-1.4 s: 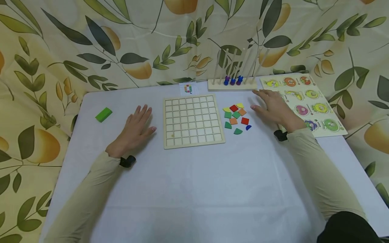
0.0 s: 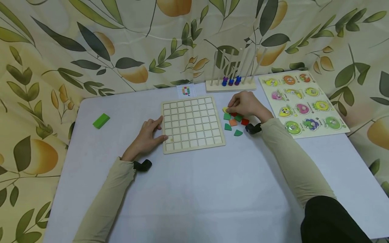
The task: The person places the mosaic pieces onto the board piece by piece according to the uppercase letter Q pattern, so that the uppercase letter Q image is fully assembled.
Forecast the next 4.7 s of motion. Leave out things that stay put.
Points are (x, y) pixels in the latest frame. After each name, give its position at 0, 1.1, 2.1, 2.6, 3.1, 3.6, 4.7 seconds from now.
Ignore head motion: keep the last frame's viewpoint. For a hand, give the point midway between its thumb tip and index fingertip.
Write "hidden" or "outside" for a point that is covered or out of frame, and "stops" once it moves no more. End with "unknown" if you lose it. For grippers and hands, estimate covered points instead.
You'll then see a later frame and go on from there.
yellow curved mosaic piece: (225, 109) (206, 104) (182, 109) stops
right hand: (236, 110) (214, 105) (190, 109) (189, 109) (189, 109) (189, 109) (213, 105)

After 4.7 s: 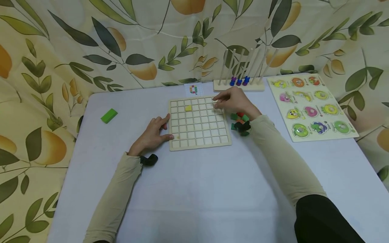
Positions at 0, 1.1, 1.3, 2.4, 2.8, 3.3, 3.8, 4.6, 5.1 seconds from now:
red square mosaic piece: hidden (237, 111) (235, 106) (201, 102) (198, 104) (195, 107) stops
right hand: (221, 104) (243, 108) (241, 105) (209, 103) (206, 104) (203, 107) (203, 107) (206, 105) (244, 103)

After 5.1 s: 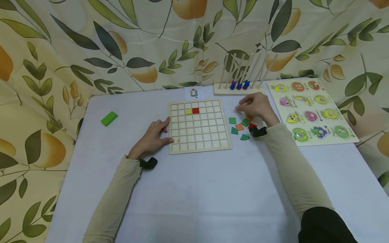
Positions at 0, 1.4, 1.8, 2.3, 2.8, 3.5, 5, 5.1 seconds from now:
yellow curved mosaic piece: hidden (243, 99) (236, 100) (228, 101) (215, 102) (204, 105) (202, 110) (202, 110)
right hand: (244, 106) (246, 101) (239, 100) (234, 101) (222, 103) (211, 106) (208, 111) (210, 110)

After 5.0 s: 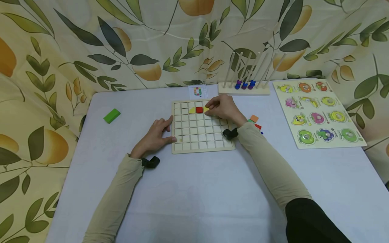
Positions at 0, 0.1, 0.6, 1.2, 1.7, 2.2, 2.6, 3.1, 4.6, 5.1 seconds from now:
green square mosaic piece: (237, 121) (237, 121) (237, 121) (237, 120) (234, 110) (222, 109) (216, 111) (210, 113) (208, 116) (208, 116)
right hand: (213, 110) (214, 109) (242, 109) (243, 119) (239, 111) (230, 110) (223, 111) (218, 114) (216, 117) (219, 115)

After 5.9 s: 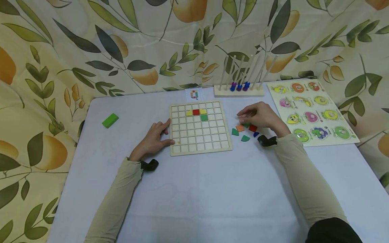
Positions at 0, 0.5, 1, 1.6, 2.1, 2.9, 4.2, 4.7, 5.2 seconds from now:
green square mosaic piece: (246, 125) (246, 123) (245, 122) (246, 115) (238, 111) (224, 111) (206, 122) stops
right hand: (246, 119) (251, 123) (250, 123) (250, 116) (242, 112) (230, 112) (213, 124) stops

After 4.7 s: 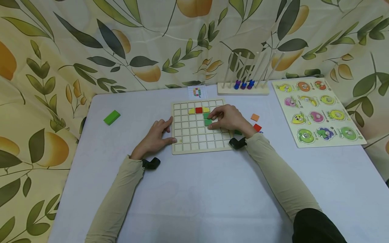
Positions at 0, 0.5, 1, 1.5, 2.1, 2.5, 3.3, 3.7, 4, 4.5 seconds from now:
orange square mosaic piece: (255, 117) (255, 117) (255, 117) (255, 117) (255, 117) (254, 116) (251, 111) (239, 111) (229, 111) (211, 110)
right hand: (215, 123) (216, 122) (217, 121) (239, 114) (261, 117) (261, 117) (255, 110) (245, 110) (237, 111) (220, 111)

